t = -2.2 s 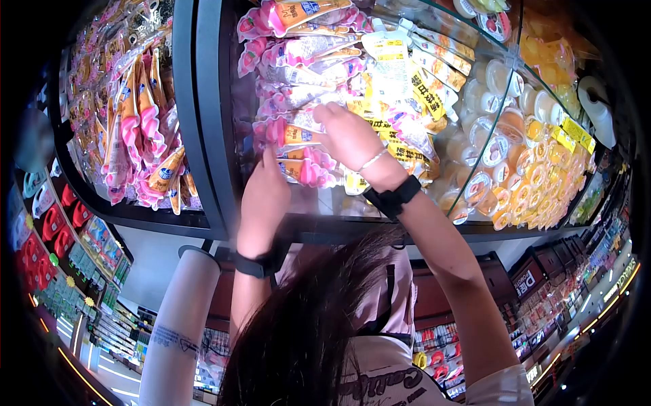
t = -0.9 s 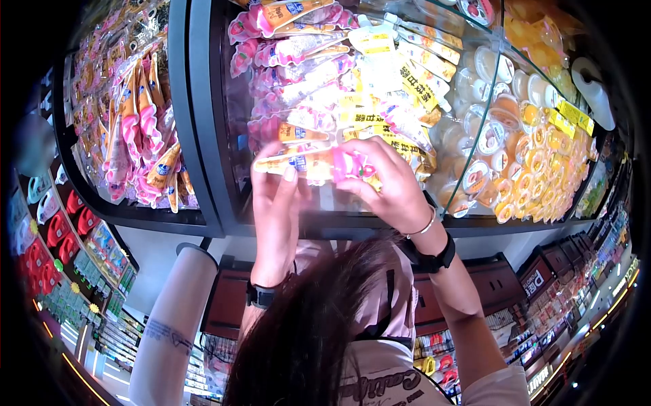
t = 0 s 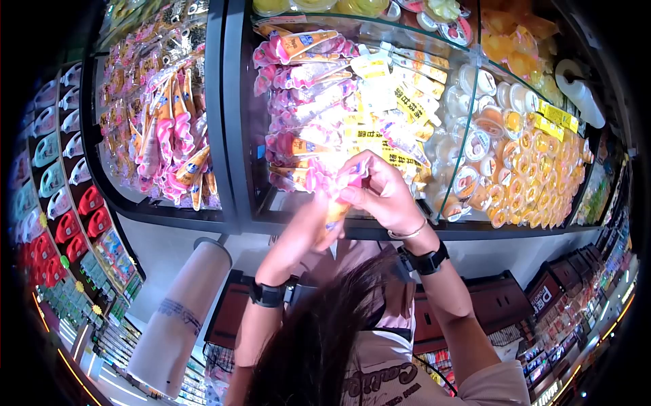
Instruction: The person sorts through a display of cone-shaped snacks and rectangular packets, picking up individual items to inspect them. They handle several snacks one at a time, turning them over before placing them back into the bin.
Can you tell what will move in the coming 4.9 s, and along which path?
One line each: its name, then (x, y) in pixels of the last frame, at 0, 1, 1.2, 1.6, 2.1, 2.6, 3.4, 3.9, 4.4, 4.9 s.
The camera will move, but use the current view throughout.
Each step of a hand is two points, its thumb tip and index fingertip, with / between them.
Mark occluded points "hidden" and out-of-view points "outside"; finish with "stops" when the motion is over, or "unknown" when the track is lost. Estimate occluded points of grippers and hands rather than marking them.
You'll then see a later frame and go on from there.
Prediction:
pink and orange cone-shaped snack: (334, 198) (380, 163) (368, 156) (393, 175) (341, 183) (312, 167) (308, 167) (309, 168) (308, 167) (316, 165)
left hand: (325, 191)/(349, 211) (366, 189)/(369, 189) (350, 176)/(369, 191) (376, 196)/(366, 176) (302, 181)/(308, 168) (293, 182)/(287, 169) (294, 200)/(294, 176) (297, 198)/(288, 177) (298, 197)/(285, 177) (315, 194)/(308, 166)
right hand: (343, 191)/(336, 162) (374, 176)/(383, 145) (386, 175)/(393, 146) (404, 163)/(402, 154) (354, 190)/(358, 185) (323, 165)/(325, 162) (325, 167)/(328, 164) (332, 168)/(332, 164) (329, 167)/(332, 161) (347, 185)/(337, 180)

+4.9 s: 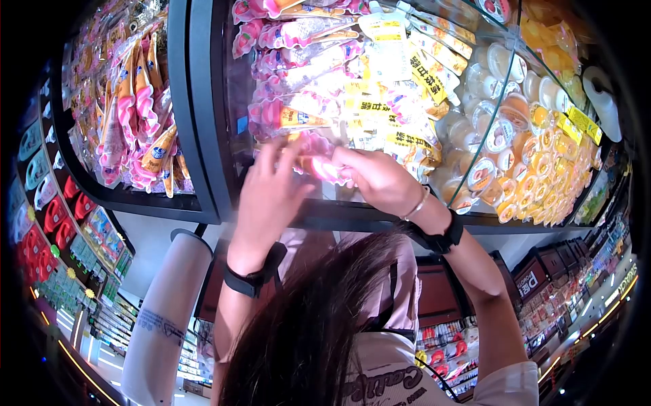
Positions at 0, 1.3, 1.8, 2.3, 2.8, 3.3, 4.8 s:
pink and orange cone-shaped snack: hidden (295, 81) (295, 81) (293, 78) (349, 108) (389, 159) hidden
pink and orange cone-shaped snack: hidden hidden hidden hidden hidden (342, 69) (311, 73)
left hand: (308, 181)/(300, 146) (289, 151)/(286, 135) (282, 146)/(278, 124) (290, 134)/(288, 109) (317, 107)/(332, 76) (377, 175)/(382, 139) (296, 94)/(292, 69)
right hand: (347, 171)/(335, 165) (328, 147)/(332, 144) (329, 87)/(323, 75) (319, 68)/(312, 60) (376, 112)/(372, 116) (420, 164)/(425, 162) (335, 84)/(336, 69)

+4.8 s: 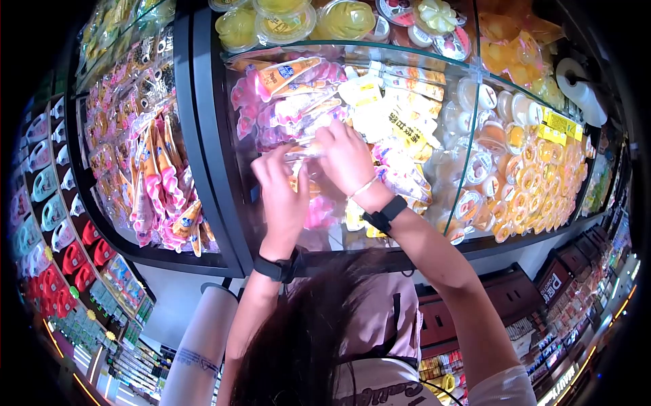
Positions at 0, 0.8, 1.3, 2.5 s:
pink and orange cone-shaped snack: (303, 152) (333, 187) (324, 196) (297, 162)
left hand: (294, 170)/(288, 150) (309, 190)/(312, 164) (311, 202)/(303, 183) (318, 185)/(282, 158)
right hand: (326, 153)/(324, 141) (361, 198)/(349, 174) (346, 209)/(338, 184) (308, 146)/(305, 139)

